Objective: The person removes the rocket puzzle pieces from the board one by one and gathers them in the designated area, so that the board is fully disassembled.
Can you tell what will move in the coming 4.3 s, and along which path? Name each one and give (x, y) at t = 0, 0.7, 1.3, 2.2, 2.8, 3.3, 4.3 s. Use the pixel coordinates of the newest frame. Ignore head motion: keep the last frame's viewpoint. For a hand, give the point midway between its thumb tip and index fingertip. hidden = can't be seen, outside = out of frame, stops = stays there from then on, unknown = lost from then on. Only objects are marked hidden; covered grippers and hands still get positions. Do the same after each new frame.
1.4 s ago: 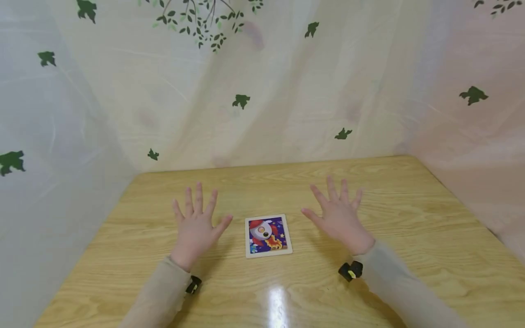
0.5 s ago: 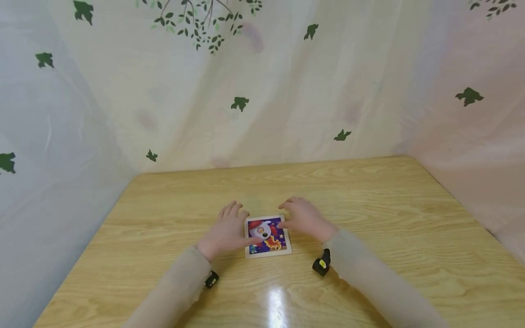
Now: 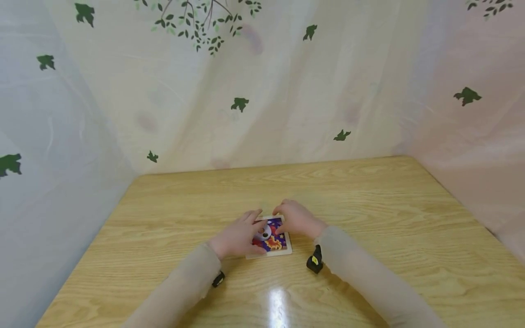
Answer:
purple corner puzzle piece: (276, 222) (276, 224) (277, 221) (277, 221) (277, 220) (277, 219) (290, 209)
right hand: (275, 223) (274, 227) (275, 224) (276, 225) (276, 224) (276, 224) (286, 205)

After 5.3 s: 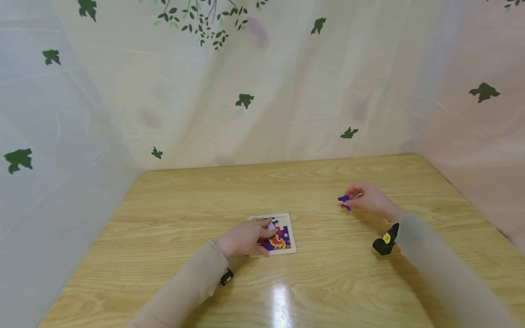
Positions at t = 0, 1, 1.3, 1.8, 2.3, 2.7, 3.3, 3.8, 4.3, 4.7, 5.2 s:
purple corner puzzle piece: (345, 202) (356, 202) stops
right hand: (344, 201) (356, 201) (355, 201) (346, 197) (307, 212) (288, 217) (276, 218) (273, 220) stops

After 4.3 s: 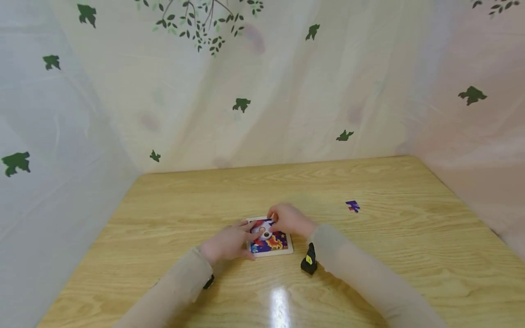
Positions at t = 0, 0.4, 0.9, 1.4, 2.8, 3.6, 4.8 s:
white and purple puzzle piece: (267, 223) (267, 224) (267, 223) (267, 223) (286, 208) (332, 199) (342, 204)
right hand: (269, 224) (268, 224) (269, 224) (269, 224) (288, 206) (334, 196) (343, 202)

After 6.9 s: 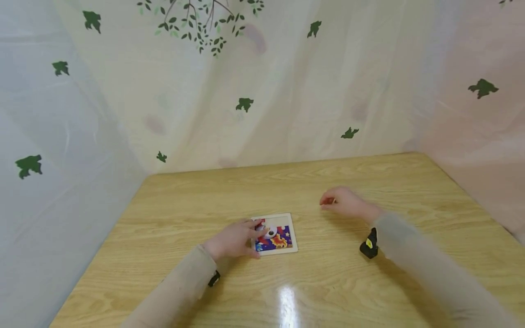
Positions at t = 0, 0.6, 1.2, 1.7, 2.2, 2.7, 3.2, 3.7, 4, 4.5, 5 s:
right hand: (320, 207) (298, 213) (276, 216) (269, 222) (266, 224) (266, 225) (265, 225) (264, 224) stops

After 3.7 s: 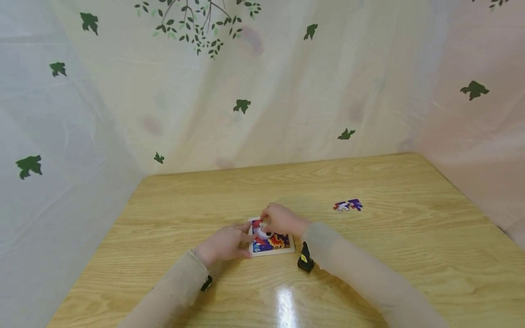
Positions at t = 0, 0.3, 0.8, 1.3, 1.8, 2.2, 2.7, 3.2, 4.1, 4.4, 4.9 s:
red corner puzzle piece: (258, 223) (258, 223) (258, 222) (256, 223) (255, 223) (261, 219) (279, 212) (295, 207) (323, 202) (325, 206) (327, 206)
right hand: (262, 225) (262, 226) (262, 225) (260, 222) (258, 221) (264, 216) (280, 208) (297, 203) (326, 198) (328, 203) (329, 203)

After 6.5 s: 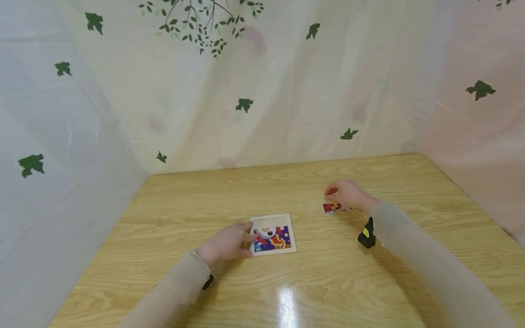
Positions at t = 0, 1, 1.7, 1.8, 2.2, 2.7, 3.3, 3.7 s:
left hand: (258, 246) (258, 243) (259, 245) (258, 245) (258, 245) (258, 245) (269, 244) (271, 247)
right hand: (326, 198) (292, 208) (284, 224) (283, 226) (283, 228) stops

